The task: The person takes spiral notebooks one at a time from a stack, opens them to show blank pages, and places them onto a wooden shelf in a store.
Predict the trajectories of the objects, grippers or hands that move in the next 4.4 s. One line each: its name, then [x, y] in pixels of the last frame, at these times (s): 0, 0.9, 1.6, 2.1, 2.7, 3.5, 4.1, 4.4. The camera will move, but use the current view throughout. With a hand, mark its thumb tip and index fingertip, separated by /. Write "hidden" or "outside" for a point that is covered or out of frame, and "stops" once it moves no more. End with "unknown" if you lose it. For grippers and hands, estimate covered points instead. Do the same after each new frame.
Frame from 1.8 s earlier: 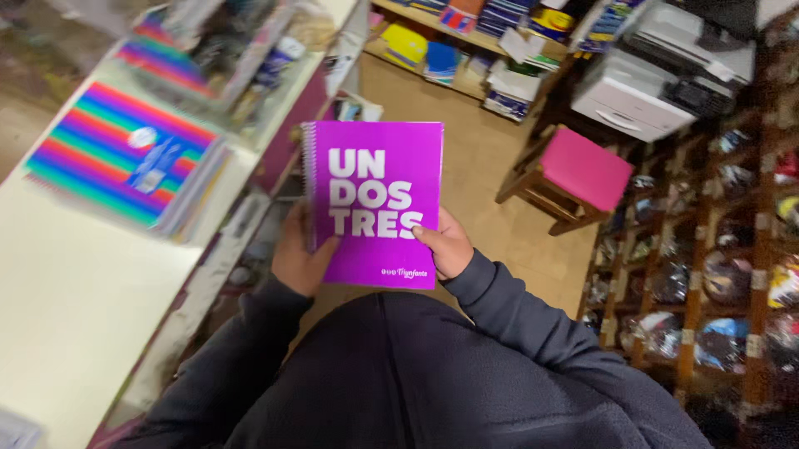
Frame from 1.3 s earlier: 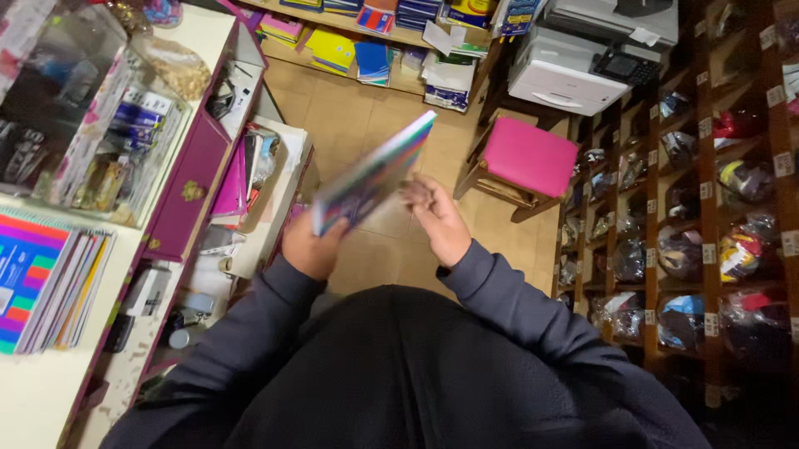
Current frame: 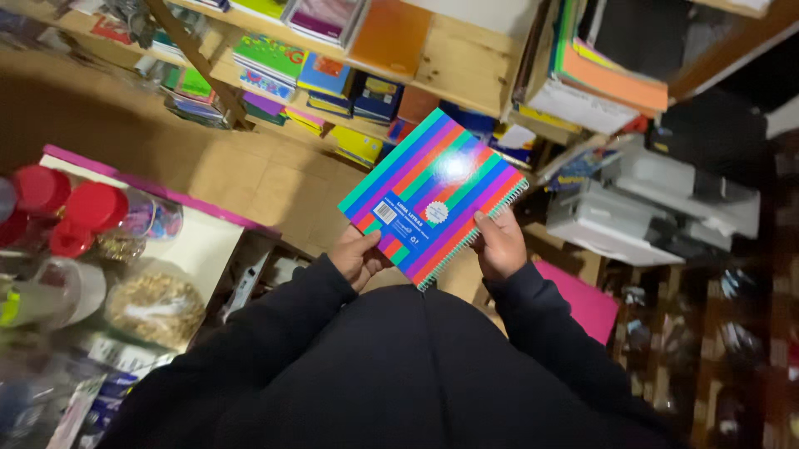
purple UN DOS TRES spiral notebook with striped back: [433, 197] [388, 43] [384, 54] [392, 41] [392, 41] [392, 41] [392, 41] hidden
left hand: [384, 231]/[381, 209] [374, 67]/[368, 62] [372, 66]/[371, 82] [380, 88]/[379, 97] [391, 209]/[392, 210] outside outside outside
right hand: [474, 213]/[477, 192] [460, 109]/[456, 101] [443, 87]/[440, 81] [445, 90]/[440, 81] [467, 173]/[456, 166] outside outside outside

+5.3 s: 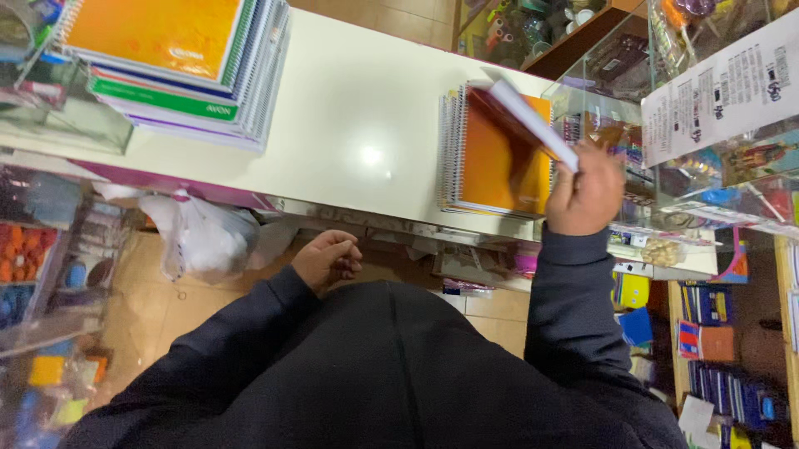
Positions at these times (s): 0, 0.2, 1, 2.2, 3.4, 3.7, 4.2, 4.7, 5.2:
purple UN DOS TRES spiral notebook with striped back: [524, 122] [435, 110] [377, 152] [373, 155] [349, 160] [346, 159] [364, 161] [340, 204] [449, 292]
left hand: [347, 241]/[352, 237] [331, 194]/[357, 199] [381, 234]/[382, 181] [339, 207]/[336, 180] [340, 230]/[318, 201] [322, 219]/[302, 204] [326, 219]/[319, 204] [317, 242]/[322, 218] [391, 315]/[422, 303]
right hand: [551, 164]/[560, 151] [480, 170]/[499, 159] [360, 221]/[368, 206] [422, 212]/[387, 188] [364, 190]/[355, 169] [380, 217]/[379, 200] [418, 208]/[428, 194] [394, 225]/[407, 221] [440, 350]/[462, 328]

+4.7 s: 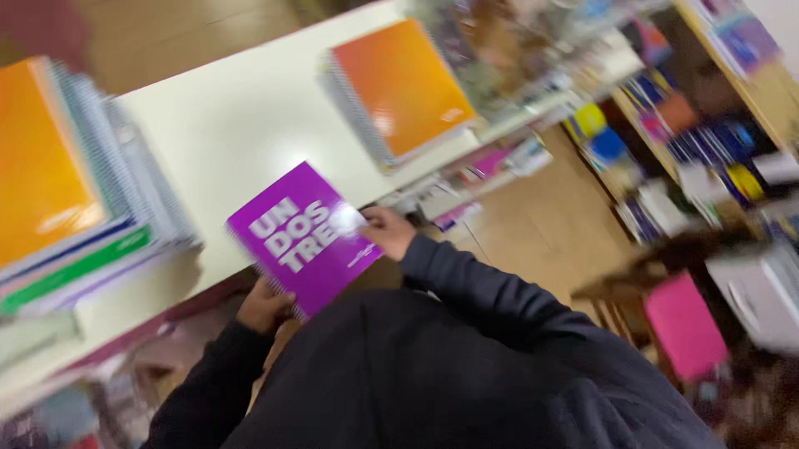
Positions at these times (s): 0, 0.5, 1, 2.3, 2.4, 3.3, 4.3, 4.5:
purple UN DOS TRES spiral notebook with striped back: [303, 238] [442, 247] [639, 285] [768, 124] [783, 106] [745, 28] [738, 39] [738, 39]
left hand: [309, 285]/[298, 262] [411, 299]/[427, 271] [615, 283]/[609, 278] [751, 114]/[743, 103] [770, 96]/[763, 87] [734, 14]/[724, 6] [697, 71]/[692, 68] [685, 106]/[686, 102]
right hand: [360, 220]/[369, 208] [468, 295]/[473, 266] [657, 325]/[668, 311] [781, 161]/[782, 151] [793, 149]/[793, 139] outside outside outside

